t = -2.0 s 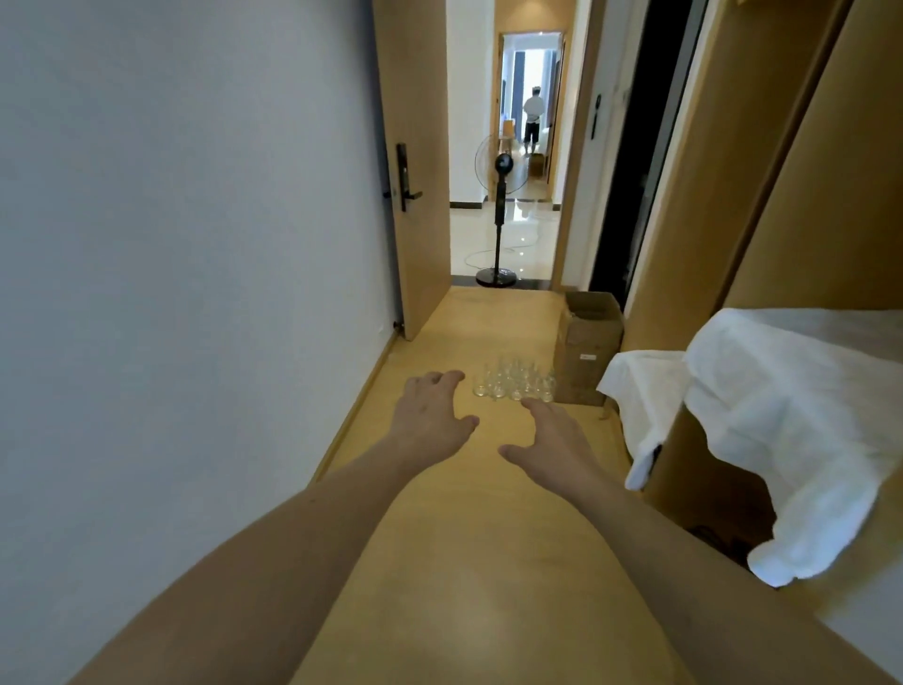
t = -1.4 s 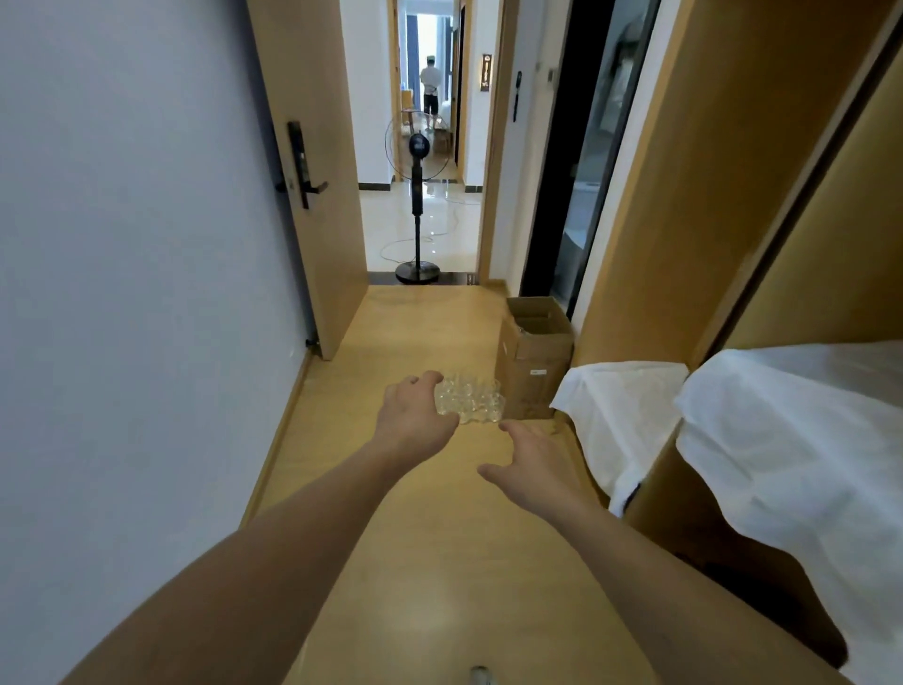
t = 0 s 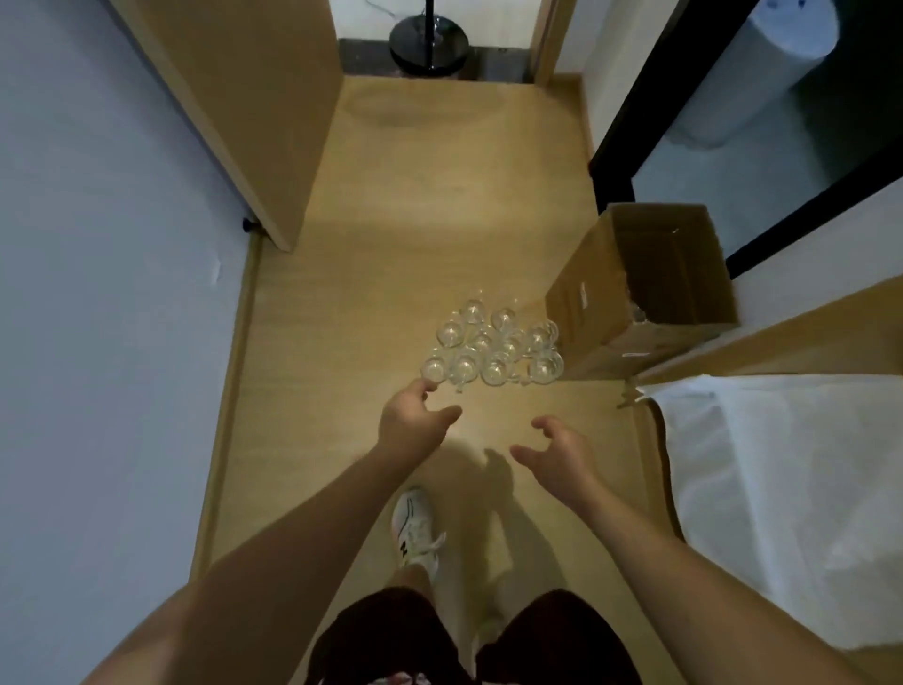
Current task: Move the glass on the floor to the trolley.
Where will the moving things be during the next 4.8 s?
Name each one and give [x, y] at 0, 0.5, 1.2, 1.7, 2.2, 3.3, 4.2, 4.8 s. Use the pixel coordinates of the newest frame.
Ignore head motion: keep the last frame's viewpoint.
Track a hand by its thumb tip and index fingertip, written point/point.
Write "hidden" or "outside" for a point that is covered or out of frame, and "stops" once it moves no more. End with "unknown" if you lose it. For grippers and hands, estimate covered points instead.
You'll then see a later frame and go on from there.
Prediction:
clear glass mug: [435, 369] [435, 369] [434, 363] [420, 381] [283, 105] hidden hidden hidden
clear glass mug: [464, 367] [464, 367] [468, 362] [467, 373] [403, 116] hidden hidden hidden
left hand: [461, 408]/[438, 387] [454, 386]/[441, 388] [455, 369]/[461, 373] [431, 381]/[437, 378] [272, 79]/[298, 94] unknown
right hand: [508, 448]/[533, 425] [472, 396]/[482, 391] [453, 384]/[454, 385] [468, 380]/[469, 388] [416, 94]/[428, 121] unknown

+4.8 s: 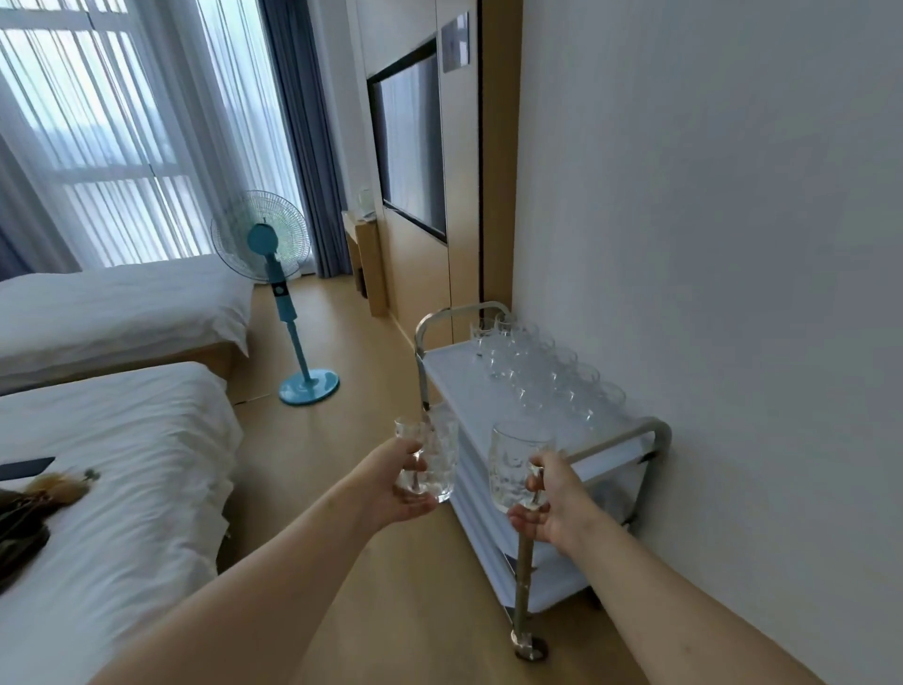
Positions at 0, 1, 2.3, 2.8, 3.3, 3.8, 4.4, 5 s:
clear glass mug: [427, 458] [487, 390] [546, 399] [556, 395] [554, 381] hidden hidden hidden
clear glass mug: [519, 466] [524, 410] [574, 423] [578, 415] [579, 401] [540, 374] hidden hidden
left hand: [428, 450]/[432, 465] [488, 394]/[491, 404] [541, 422]/[547, 427] [551, 417]/[556, 419] [551, 398]/[540, 403] [578, 351]/[592, 350] [565, 491]/[635, 486] outside
right hand: [528, 463]/[526, 484] [524, 412]/[511, 418] [556, 436]/[543, 434] [562, 437]/[552, 431] [568, 417]/[559, 418] [570, 363]/[602, 372] [556, 509]/[618, 564] unknown

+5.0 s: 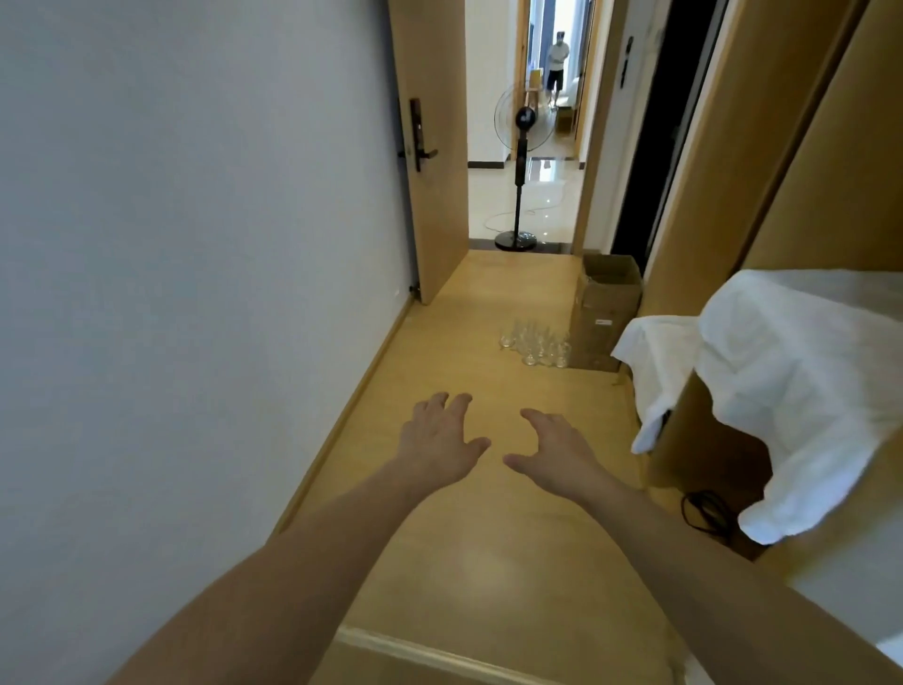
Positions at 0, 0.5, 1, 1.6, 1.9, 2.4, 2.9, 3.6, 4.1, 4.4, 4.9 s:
clear glass mug: hidden [530, 354] [530, 354] [530, 354] [530, 354] [530, 354] [530, 354] [527, 349] [525, 285] [508, 200] [449, 126]
clear glass mug: hidden [560, 357] [560, 357] [560, 357] [560, 357] [560, 357] [560, 357] [562, 359] [563, 295] [544, 203] [490, 121]
left hand: [489, 436]/[464, 391] [475, 323]/[459, 306] [482, 291]/[472, 281] [510, 259]/[498, 256] [519, 257]/[508, 255] [531, 260]/[523, 265] [544, 331]/[541, 334] [544, 346]/[546, 347] [534, 274]/[533, 273] [510, 185]/[512, 184] [460, 109]/[467, 113]
right hand: [500, 454]/[522, 409] [484, 348]/[507, 325] [490, 320]/[514, 314] [522, 274]/[538, 273] [527, 272]/[542, 273] [540, 274]/[552, 280] [549, 331]/[552, 338] [552, 351]/[549, 355] [553, 283]/[553, 287] [543, 193]/[545, 193] [501, 117]/[507, 121]

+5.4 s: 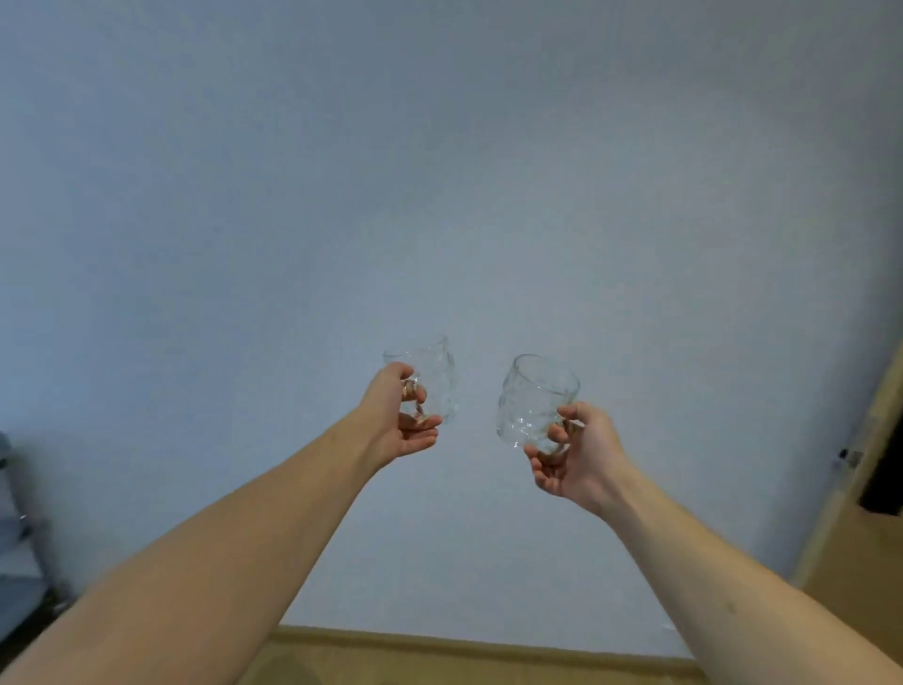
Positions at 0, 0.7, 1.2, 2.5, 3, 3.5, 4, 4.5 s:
clear glass mug: [422, 383] outside outside outside outside outside outside outside
clear glass mug: [536, 404] outside outside outside outside outside outside outside
left hand: [416, 377]/[423, 400] outside outside outside outside outside outside outside
right hand: [556, 416]/[567, 437] outside outside outside outside outside outside outside

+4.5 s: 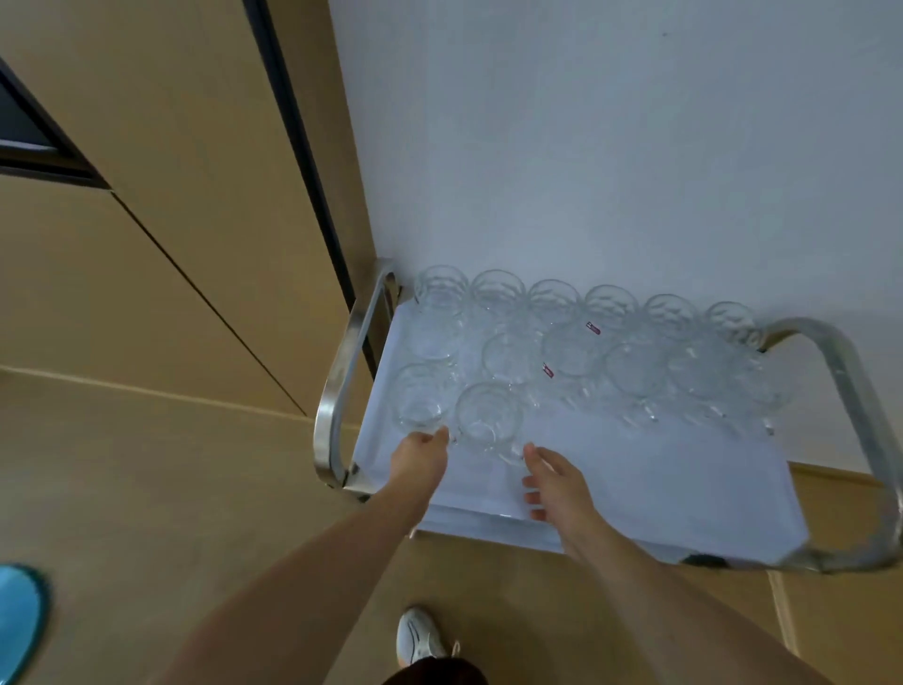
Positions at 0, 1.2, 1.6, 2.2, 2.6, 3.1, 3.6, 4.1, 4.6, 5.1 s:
left hand: [443, 427]/[447, 453] outside outside outside outside outside outside outside outside outside
right hand: [528, 445]/[530, 450] outside outside outside outside outside outside outside outside outside

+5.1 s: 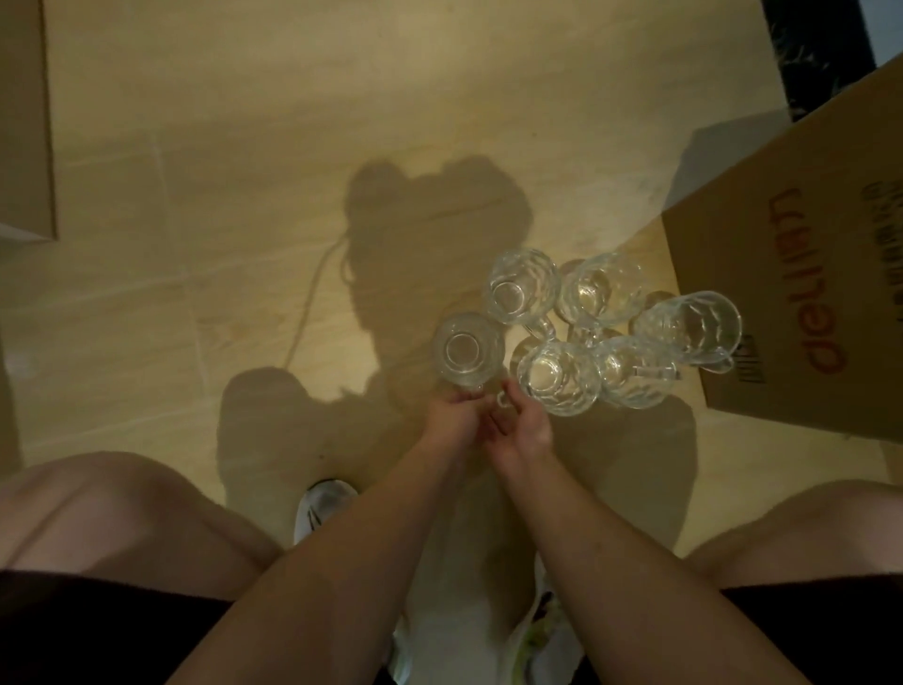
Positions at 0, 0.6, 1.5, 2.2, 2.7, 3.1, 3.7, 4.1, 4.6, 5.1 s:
clear glass mug: [468, 349] [416, 316] hidden hidden hidden hidden hidden hidden hidden hidden
clear glass mug: [556, 377] [674, 411] hidden hidden hidden hidden hidden hidden hidden hidden
left hand: [501, 413]/[493, 403] [476, 430]/[493, 440] unknown
right hand: [500, 386]/[493, 389] [737, 480]/[727, 549] unknown

